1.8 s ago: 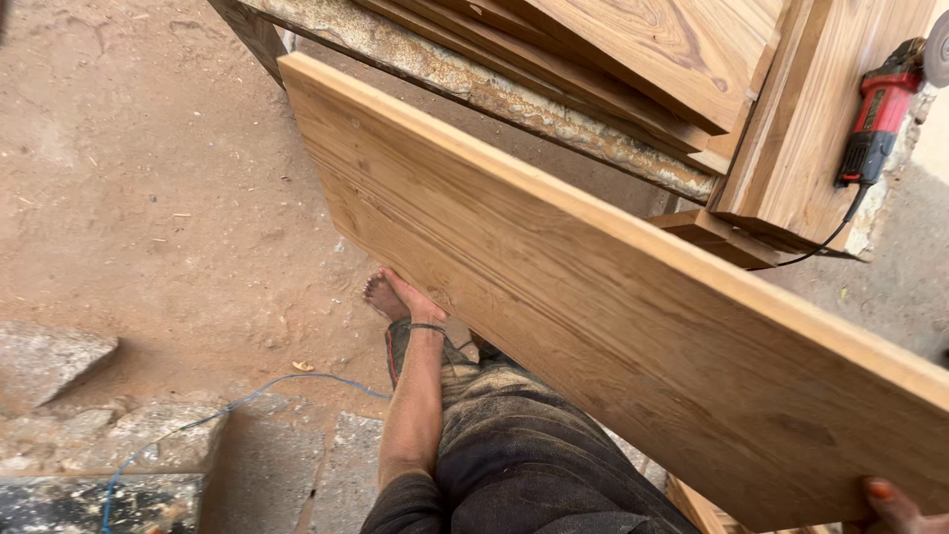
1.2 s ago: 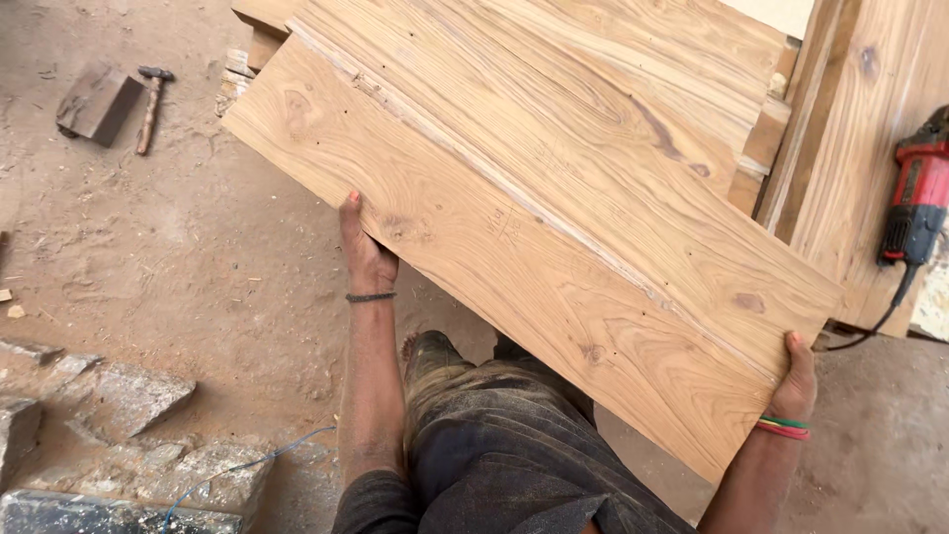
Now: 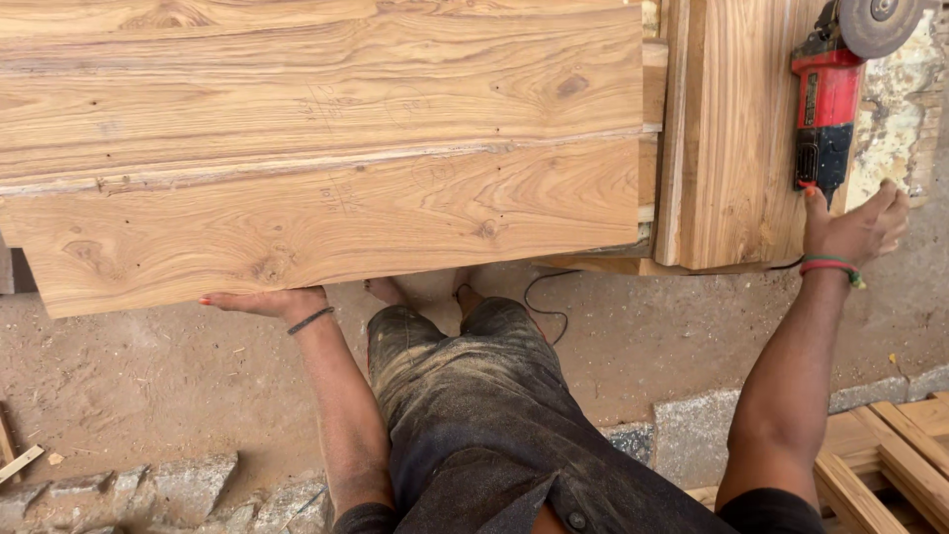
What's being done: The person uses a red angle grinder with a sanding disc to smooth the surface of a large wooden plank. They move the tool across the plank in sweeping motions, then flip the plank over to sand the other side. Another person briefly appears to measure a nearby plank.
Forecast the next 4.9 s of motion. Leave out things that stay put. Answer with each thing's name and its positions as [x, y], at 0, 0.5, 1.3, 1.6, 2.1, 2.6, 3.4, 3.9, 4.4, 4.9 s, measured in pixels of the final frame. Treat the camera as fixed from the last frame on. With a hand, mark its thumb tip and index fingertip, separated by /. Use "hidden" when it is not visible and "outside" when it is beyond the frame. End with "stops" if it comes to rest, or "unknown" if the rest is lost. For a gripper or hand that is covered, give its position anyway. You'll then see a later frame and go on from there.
red angle grinder with sanding disc: [830, 89] [835, 102] [809, 363] [642, 457] [424, 476] [425, 372] [673, 298] [739, 276] [676, 242] [655, 237]
left hand: [204, 306]/[206, 253] [186, 303]/[184, 263] [541, 374]/[540, 336] [582, 378]/[612, 321] [454, 430]/[476, 327] [454, 421]/[453, 321] [672, 318]/[659, 284] [703, 286]/[670, 260] [673, 265]/[645, 242] [666, 260]/[633, 238]
right hand: [804, 197]/[880, 182] [775, 160]/[836, 153] [717, 315]/[697, 297] [620, 412]/[591, 366] [480, 438]/[522, 366] [462, 419]/[487, 343] [587, 382]/[661, 342] [637, 349]/[693, 286] [633, 338]/[687, 265] [626, 338]/[670, 264]

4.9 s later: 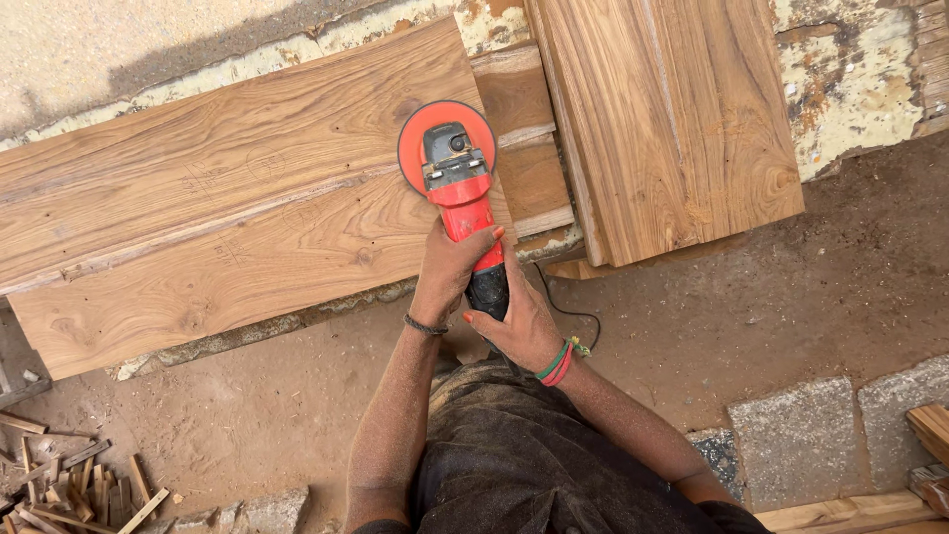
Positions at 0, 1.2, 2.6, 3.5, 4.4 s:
red angle grinder with sanding disc: [466, 208] [402, 224] [235, 284] [186, 268] [190, 267]
left hand: [496, 229]/[478, 212] [428, 246]/[415, 232] [248, 300]/[252, 284] [193, 288]/[193, 267] [201, 276]/[222, 264]
right hand: [466, 314]/[508, 231] [409, 327]/[446, 250] [276, 371]/[289, 292] [245, 351]/[233, 265] [268, 334]/[243, 257]

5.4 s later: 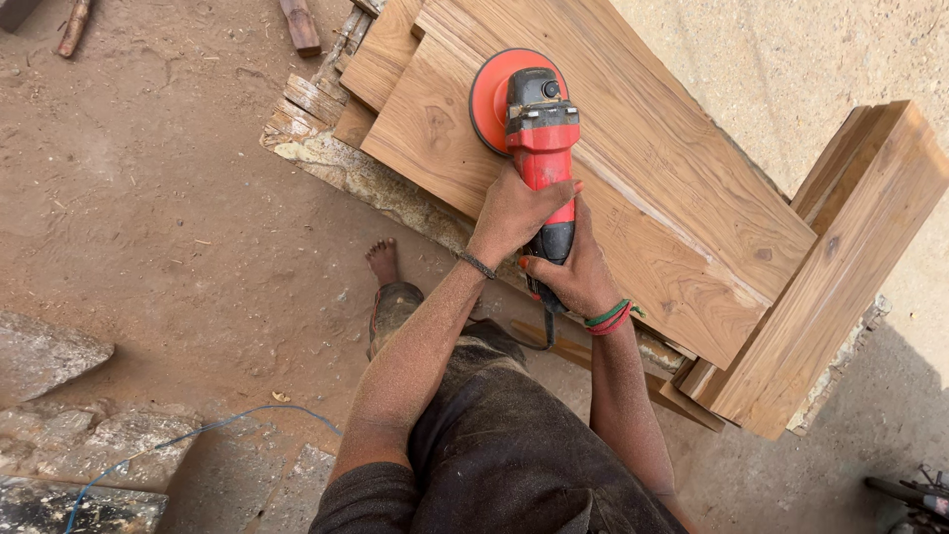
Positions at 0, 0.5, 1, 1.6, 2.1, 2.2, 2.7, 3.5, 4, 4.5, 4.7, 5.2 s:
red angle grinder with sanding disc: [543, 151] [548, 180] [487, 125] [605, 233] [613, 252] [615, 254] [626, 265] [749, 384] [668, 337] [677, 336] [687, 343] [657, 293]
left hand: [581, 186]/[549, 165] [575, 212]/[540, 190] [523, 154]/[504, 152] [631, 267]/[606, 252] [639, 285]/[615, 269] [641, 287]/[617, 271] [654, 302]/[631, 285] [755, 412]/[730, 380] [696, 373]/[672, 348] [697, 373]/[672, 348] [704, 377]/[679, 350] [681, 331]/[648, 296]
right hand: [528, 262]/[574, 187] [519, 282]/[569, 216] [476, 235]/[517, 163] [574, 322]/[616, 270] [583, 337]/[621, 288] [585, 339]/[622, 290] [598, 353]/[632, 306] [698, 421]/[726, 399] [631, 400]/[657, 368] [637, 400]/[663, 370] [644, 401]/[671, 372] [612, 363]/[638, 331]

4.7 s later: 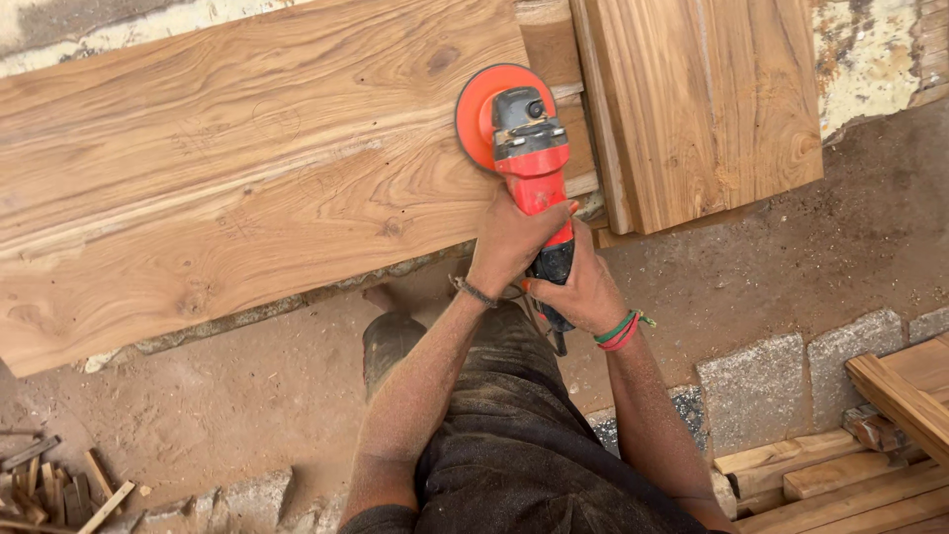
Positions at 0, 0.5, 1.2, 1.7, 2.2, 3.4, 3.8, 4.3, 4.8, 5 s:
red angle grinder with sanding disc: [535, 177] [425, 178] [123, 292] [208, 248] [143, 282] [456, 193] [627, 157] [583, 152] [330, 203] [192, 251]
left hand: [570, 206]/[541, 187] [459, 206]/[428, 186] [156, 290]/[154, 281] [221, 260]/[228, 249] [180, 281]/[177, 276] [484, 220]/[468, 193] [661, 195]/[635, 182] [620, 193]/[573, 169] [364, 233]/[337, 211] [217, 273]/[219, 252]
right hand: [526, 285]/[559, 214] [443, 289]/[467, 218] [202, 367]/[184, 285] [274, 335]/[276, 250] [214, 358]/[213, 269] [476, 302]/[503, 222] [603, 275]/[635, 215] [558, 268]/[580, 213] [355, 319]/[371, 249] [257, 348]/[260, 272]

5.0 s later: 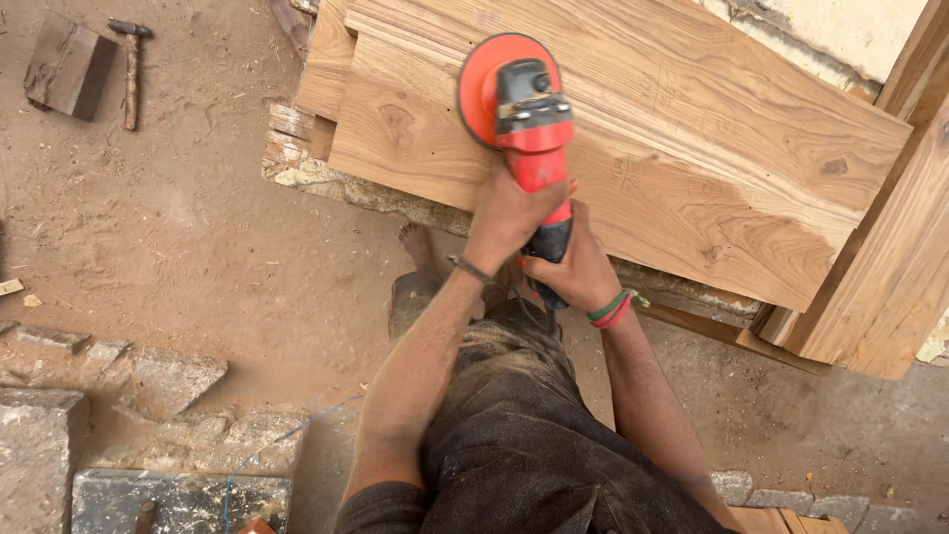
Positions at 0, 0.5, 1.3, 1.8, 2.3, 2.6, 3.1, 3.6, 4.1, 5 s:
red angle grinder with sanding disc: [537, 154] [477, 59] outside outside [510, 11] [539, 26] [731, 134] [817, 308] [646, 296] [581, 281]
left hand: [573, 188]/[545, 168] [509, 84]/[496, 74] [526, 24]/[508, 44] [524, 21]/[498, 33] [550, 30]/[526, 49] [578, 50]/[556, 62] [766, 166]/[733, 153] [827, 345]/[783, 306] [665, 337]/[626, 283] [617, 313]/[588, 274]
right hand: [526, 264]/[558, 205] [488, 183]/[522, 105] [500, 134]/[521, 75] [497, 128]/[521, 73] [518, 141]/[548, 85] [538, 152]/[569, 97] [691, 235]/[730, 186] [750, 365]/[782, 341] [591, 372]/[633, 331] [561, 371]/[607, 308]

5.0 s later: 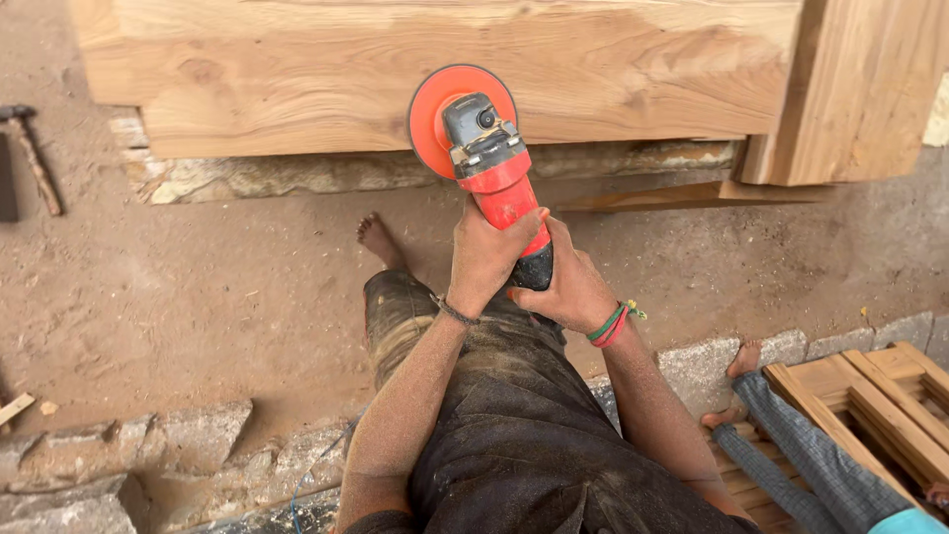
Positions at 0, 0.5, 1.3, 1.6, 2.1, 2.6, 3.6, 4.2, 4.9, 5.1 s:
red angle grinder with sanding disc: [501, 190] [835, 215] [825, 215] [805, 201] [794, 197] [809, 234] [819, 287] [811, 261] [793, 270] [800, 264]
left hand: [544, 208]/[506, 181] [849, 254]/[804, 225] [835, 248]/[820, 240] [818, 229]/[807, 226] [817, 230]/[797, 214] [819, 277]/[795, 215] [592, 69]/outside [582, 49]/outside [399, 115]/[399, 45] [394, 102]/[399, 46]
right hand: [515, 290]/[544, 209] [772, 284]/[803, 251] [769, 351]/[806, 294] [744, 347]/[791, 288] [707, 311]/[762, 268] [726, 317]/[733, 266] [746, 287]/[736, 286] [734, 265]/[729, 265] [728, 285]/[731, 280] [735, 284]/[735, 279]

